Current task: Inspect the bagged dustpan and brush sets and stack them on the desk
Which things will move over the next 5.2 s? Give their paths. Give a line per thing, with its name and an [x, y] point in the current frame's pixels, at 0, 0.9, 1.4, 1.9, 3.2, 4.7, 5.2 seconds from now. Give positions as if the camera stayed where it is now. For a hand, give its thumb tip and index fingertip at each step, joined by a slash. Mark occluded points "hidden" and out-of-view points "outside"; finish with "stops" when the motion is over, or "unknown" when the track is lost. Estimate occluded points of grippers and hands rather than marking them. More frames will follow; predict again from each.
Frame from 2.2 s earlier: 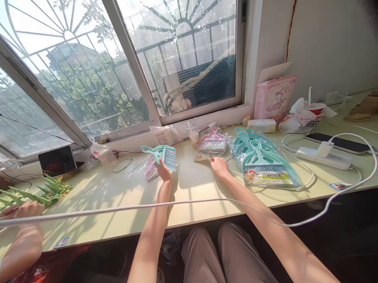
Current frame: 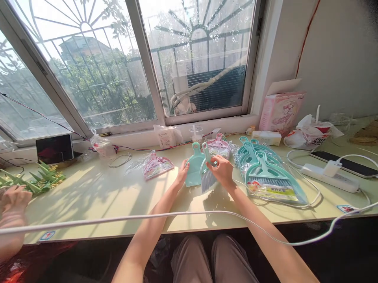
teal dustpan: [194, 167] [201, 168] [203, 172] [204, 171] [201, 173] [178, 164] [179, 164]
teal hand brush: [207, 169] [204, 167] [203, 170] [203, 169] [202, 170] [179, 164] [180, 164]
left hand: [190, 162]/[192, 160] [200, 167]/[199, 159] [196, 166]/[197, 163] [197, 167]/[197, 161] [197, 165]/[197, 161] [174, 162]/[171, 164] [174, 163]/[171, 164]
right hand: [207, 161]/[210, 164] [212, 159]/[210, 155] [207, 168]/[207, 163] [207, 165]/[209, 162] [209, 158]/[208, 160] [206, 173]/[205, 171] [208, 174]/[208, 169]

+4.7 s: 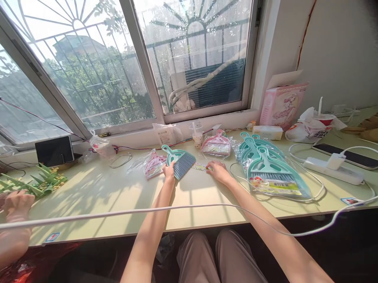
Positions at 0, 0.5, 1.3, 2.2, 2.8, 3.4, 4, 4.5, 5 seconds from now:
teal dustpan: [179, 162] [180, 163] [191, 161] [194, 160] [198, 162] [202, 164] stops
teal hand brush: [180, 162] [181, 163] [191, 160] [193, 159] [197, 160] [201, 163] stops
yellow printed label card: [200, 167] [206, 167] [198, 171] [200, 165] [204, 167] [207, 167] stops
clear plastic bag: [138, 164] [138, 164] [138, 164] [138, 164] [138, 164] [150, 159] [166, 153] [173, 158] [176, 162]
left hand: [175, 160]/[172, 163] [174, 161]/[172, 163] [188, 163]/[187, 159] [193, 168]/[187, 156] [199, 170]/[195, 161] unknown
right hand: [208, 170]/[206, 169] [210, 171]/[210, 166] [205, 164]/[206, 160] [206, 162]/[210, 158] [203, 165]/[205, 163] [206, 165]/[208, 162] stops

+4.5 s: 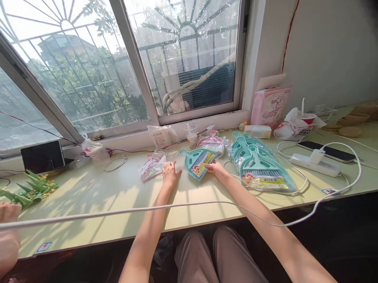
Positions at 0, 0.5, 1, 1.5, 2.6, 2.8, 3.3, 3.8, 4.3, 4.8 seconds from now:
teal dustpan: [198, 162] [198, 163] [201, 161] [202, 161] [191, 172] [192, 167] [192, 162] [195, 157] [196, 155] [191, 162]
teal hand brush: [198, 160] [198, 162] [200, 160] [201, 159] [190, 171] [191, 165] [191, 161] [195, 156] [197, 154] [191, 160]
yellow printed label card: [204, 164] [203, 166] [206, 163] [207, 163] [197, 173] [196, 170] [198, 167] [201, 162] [203, 160] [198, 165]
clear plastic bag: [169, 160] [172, 163] [175, 164] [179, 168] [179, 164] [181, 158] [183, 156] [188, 150] [190, 149] [183, 153]
left hand: [180, 170]/[177, 163] [179, 168]/[180, 164] [183, 173]/[185, 167] [177, 164]/[175, 161] [187, 166]/[187, 168] [185, 163]/[184, 159] [186, 161]/[186, 158] [188, 163]/[190, 158] [189, 162]/[195, 162] [171, 156]/[172, 150]
right hand: [204, 165]/[205, 161] [203, 166]/[206, 162] [207, 163]/[208, 160] [207, 163]/[208, 160] [197, 173]/[197, 169] [196, 169]/[197, 165] [197, 166]/[198, 163] [200, 162]/[202, 159] [203, 160]/[204, 158] [199, 165]/[199, 162]

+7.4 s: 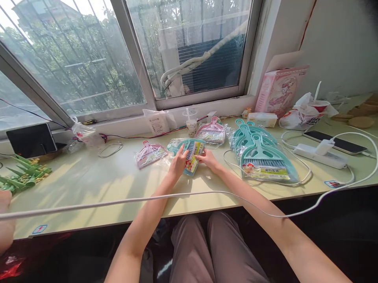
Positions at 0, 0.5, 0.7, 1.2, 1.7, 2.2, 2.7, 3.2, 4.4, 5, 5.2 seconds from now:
teal dustpan: [188, 155] [187, 156] [187, 156] [185, 154] [189, 145] [194, 140] [196, 140] [196, 140] [195, 141] [195, 147] [191, 147]
teal hand brush: [189, 152] [188, 152] [188, 152] [185, 152] [189, 144] [194, 140] [197, 138] [197, 138] [195, 140] [194, 145] [190, 146]
yellow printed label card: [196, 157] [193, 158] [194, 159] [195, 156] [196, 150] [202, 146] [204, 145] [204, 144] [201, 149] [199, 152] [196, 151]
clear plastic bag: [187, 153] [186, 153] [186, 154] [185, 154] [189, 143] [194, 139] [196, 139] [196, 139] [196, 142] [195, 148] [191, 149]
left hand: [190, 158]/[191, 153] [187, 159]/[193, 150] [185, 160]/[193, 151] [189, 160]/[199, 151] [179, 146]/[173, 146] [195, 153]/[178, 144] [190, 155]/[199, 147] [193, 156]/[200, 150] [193, 150]/[196, 147] [195, 158]/[194, 153] [189, 155]/[186, 151]
right hand: [193, 157]/[195, 150] [192, 158]/[202, 139] [193, 157]/[195, 143] [194, 158]/[192, 145] [196, 150]/[200, 137] [200, 146]/[207, 134] [201, 145]/[207, 135] [203, 144]/[208, 134] [202, 146]/[207, 135] [202, 148]/[203, 144] [205, 147]/[205, 143]

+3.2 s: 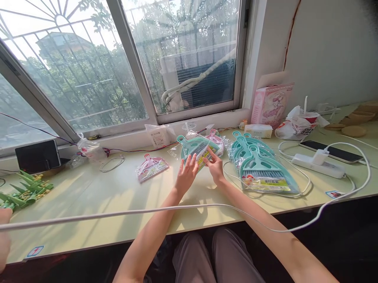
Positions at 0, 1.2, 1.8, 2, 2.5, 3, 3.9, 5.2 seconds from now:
teal dustpan: [197, 153] [196, 153] [193, 160] [189, 160] [186, 164] [195, 164] [201, 159] [153, 162]
teal hand brush: [197, 151] [195, 153] [192, 158] [188, 159] [185, 163] [194, 162] [200, 157] [153, 161]
yellow printed label card: [204, 156] [201, 162] [197, 165] [193, 165] [188, 171] [198, 170] [206, 165] [157, 167]
clear plastic bag: [197, 152] [196, 154] [194, 161] [189, 162] [186, 165] [195, 165] [201, 160] [153, 163]
left hand: [193, 169]/[200, 163] [193, 162]/[196, 159] [196, 170]/[195, 165] [190, 168]/[187, 163] [183, 170]/[181, 166] [190, 175]/[187, 167] [192, 167]/[178, 155] [151, 169]/[148, 167]
right hand: [203, 157]/[208, 146] [203, 159]/[207, 148] [202, 160]/[204, 156] [205, 159]/[205, 155] [201, 162]/[200, 163] [204, 157]/[203, 158] [206, 157]/[208, 157] [211, 160]/[206, 152]

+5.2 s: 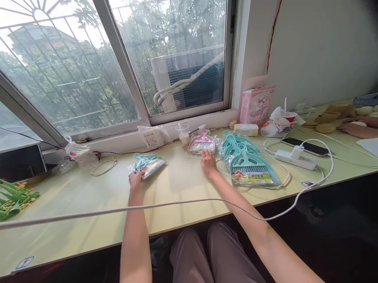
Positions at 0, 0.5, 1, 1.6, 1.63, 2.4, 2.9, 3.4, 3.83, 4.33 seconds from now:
yellow printed label card: [153, 168] [145, 173] stops
pink dustpan and brush set: [203, 142] [203, 142] [200, 147] [173, 160] [172, 160] [171, 157] [171, 160] [186, 153] [179, 156] [175, 159]
yellow printed label card: [203, 148] [203, 148] [199, 152] [175, 164] [174, 164] [179, 165] [180, 164] [193, 155] [190, 159] [190, 171]
clear plastic bag: [203, 144] [203, 144] [200, 148] [175, 164] [173, 163] [171, 157] [167, 155] [124, 164] [106, 187] [106, 187]
left hand: [145, 171]/[142, 169] [136, 174]/[129, 172] [166, 166]/[170, 161] [160, 157]/[173, 157] [160, 158]/[172, 157] [164, 165]/[167, 161] [161, 156]/[168, 154] [129, 160]/[137, 155] [168, 161]/[173, 161] [170, 161]/[169, 157]
right hand: [203, 159]/[198, 152] [205, 155]/[203, 150] [202, 155]/[200, 157] [186, 156]/[185, 157] [185, 157]/[184, 158] [185, 160]/[190, 157] [182, 161]/[185, 161] [194, 152]/[197, 155] [189, 154]/[191, 156] [197, 162]/[193, 157]

